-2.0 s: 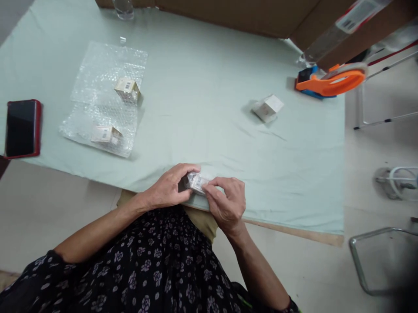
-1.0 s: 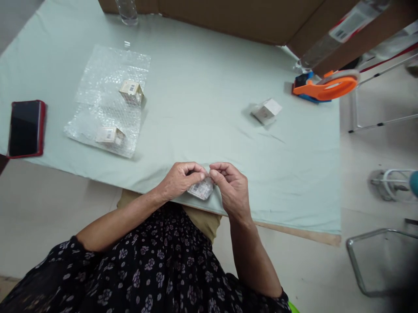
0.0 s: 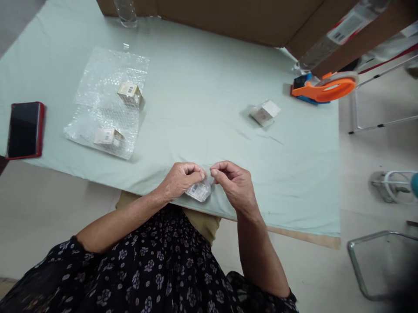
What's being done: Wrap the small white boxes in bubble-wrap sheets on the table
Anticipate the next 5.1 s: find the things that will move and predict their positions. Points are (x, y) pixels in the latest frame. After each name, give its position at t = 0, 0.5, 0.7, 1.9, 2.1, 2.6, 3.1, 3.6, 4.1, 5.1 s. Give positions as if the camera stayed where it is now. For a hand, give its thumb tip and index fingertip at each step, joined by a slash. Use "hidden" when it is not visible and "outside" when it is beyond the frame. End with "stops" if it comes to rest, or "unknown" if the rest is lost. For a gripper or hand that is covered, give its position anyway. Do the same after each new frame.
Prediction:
small white box in bubble wrap: (199, 187) (199, 186) (199, 187) (198, 189) (199, 189) (199, 189) (199, 189) (198, 186) (198, 183) (241, 169)
left hand: (206, 174)/(204, 179) (207, 174)/(204, 178) (206, 174)/(205, 178) (207, 179)/(205, 180) (206, 179)/(204, 181) (207, 177)/(205, 180) (206, 175)/(205, 178) (196, 200)/(203, 164) (199, 189)/(202, 165) (242, 175)/(237, 161)
right hand: (211, 169)/(211, 172) (210, 170)/(212, 175) (212, 170)/(213, 175) (206, 177)/(203, 177) (206, 176)/(204, 178) (207, 182)/(210, 176) (206, 179)/(204, 175) (213, 167)/(209, 174) (211, 176)/(206, 179) (237, 181)/(243, 154)

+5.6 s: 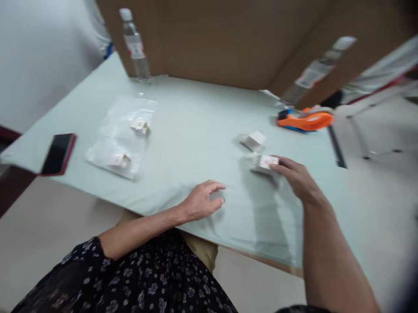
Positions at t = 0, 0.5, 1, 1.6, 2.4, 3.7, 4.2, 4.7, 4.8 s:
smartphone in red case: (59, 154) (59, 154) (63, 146) (85, 180) (112, 200) (65, 190) (55, 172) (46, 155) (47, 154)
left hand: (222, 200)/(226, 190) (130, 191)/(138, 188) (72, 154)/(56, 148) (84, 185)/(91, 169) (88, 188)/(108, 183) (36, 184)/(52, 177) unknown
right hand: (268, 160)/(267, 158) (222, 168)/(223, 163) (172, 182)/(175, 179) (80, 215)/(83, 179) (120, 216)/(125, 193) (132, 202)/(131, 200) (134, 201)/(132, 200) (133, 188)/(136, 186) (136, 174)/(137, 172)

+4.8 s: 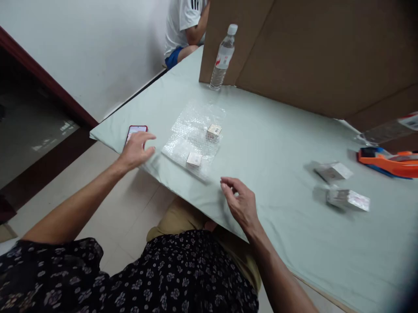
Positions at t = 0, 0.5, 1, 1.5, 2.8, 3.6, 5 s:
small white box with barcode: (194, 161) (194, 161) (203, 173) (230, 175) (263, 191) (261, 194) (271, 201)
clear bubble-wrap sheet: (189, 154) (189, 154) (192, 172) (196, 181) (251, 199) (255, 201) (266, 186)
left hand: (152, 146)/(156, 138) (174, 161)/(188, 150) (181, 177)/(187, 178) (183, 208)/(190, 211) (231, 219)/(238, 221) (240, 223)/(242, 227) (260, 188)/(258, 190)
right hand: (223, 184)/(218, 181) (201, 167)/(201, 150) (200, 179)/(202, 167) (227, 177)/(226, 170) (255, 196)/(258, 185) (253, 199)/(254, 185) (279, 200)/(280, 204)

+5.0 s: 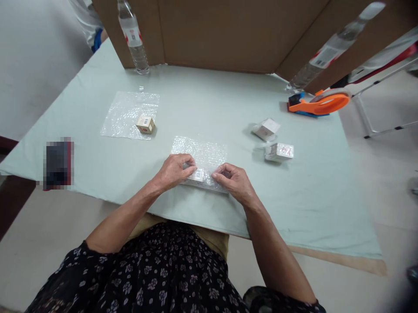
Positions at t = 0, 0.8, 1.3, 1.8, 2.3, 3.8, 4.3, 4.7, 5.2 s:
small white box with barcode: (204, 177) (195, 175) (191, 175) (191, 175) (192, 176) (197, 178) (197, 178) (201, 179) (201, 179)
left hand: (194, 166)/(193, 169) (194, 167)/(193, 169) (169, 169)/(167, 160) (171, 173)/(165, 179) (180, 171)/(170, 175) (186, 175)/(193, 178) (191, 177)/(197, 175) stops
right hand: (211, 173)/(216, 176) (195, 183)/(192, 178) (193, 180)/(189, 173) (193, 179)/(190, 172) (193, 180)/(190, 172) (202, 183)/(193, 180) (204, 182)/(197, 180) (222, 180)/(230, 173) (214, 177)/(220, 181)

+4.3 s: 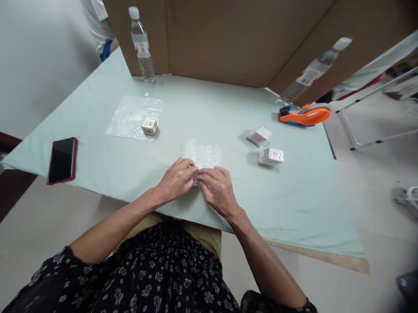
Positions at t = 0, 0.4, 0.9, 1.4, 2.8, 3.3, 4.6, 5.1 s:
left hand: (192, 175)/(197, 174) (190, 177)/(197, 176) (191, 177)/(196, 176) (192, 178)/(199, 177) (190, 176)/(194, 157) (199, 174)/(200, 162) (200, 178)/(207, 170) (199, 178)/(206, 171)
right hand: (203, 180)/(197, 179) (219, 180)/(227, 175) (213, 176)/(218, 181) (209, 173)/(213, 181) (199, 183)/(197, 176) (200, 183)/(197, 174) (203, 163)/(197, 164) (202, 154)/(210, 154)

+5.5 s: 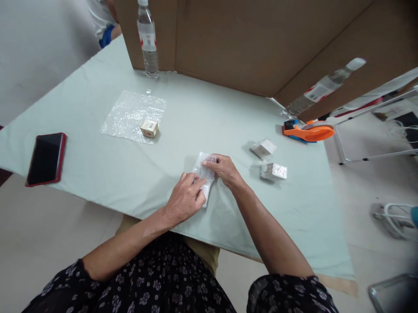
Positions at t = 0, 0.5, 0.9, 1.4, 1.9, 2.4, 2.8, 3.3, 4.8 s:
small white box with barcode: (202, 191) (201, 192) (195, 187) (194, 193) (197, 188) (198, 180) (198, 183) (197, 183) (193, 194)
clear bubble-wrap sheet: (204, 177) (203, 179) (195, 182) (194, 191) (197, 185) (198, 178) (199, 178) (198, 179) (194, 192)
left hand: (199, 189)/(207, 181) (198, 189)/(205, 180) (197, 185)/(192, 169) (191, 198)/(199, 177) (195, 188)/(198, 177) (198, 183)/(193, 162) (197, 184)/(196, 177) (198, 187)/(201, 175) (194, 191)/(195, 186)
right hand: (202, 162)/(208, 165) (203, 161)/(201, 161) (199, 180)/(195, 175) (197, 195)/(189, 186) (196, 199)/(194, 178) (199, 180)/(197, 164) (202, 183)/(200, 173) (200, 181)/(194, 175) (192, 197)/(194, 185)

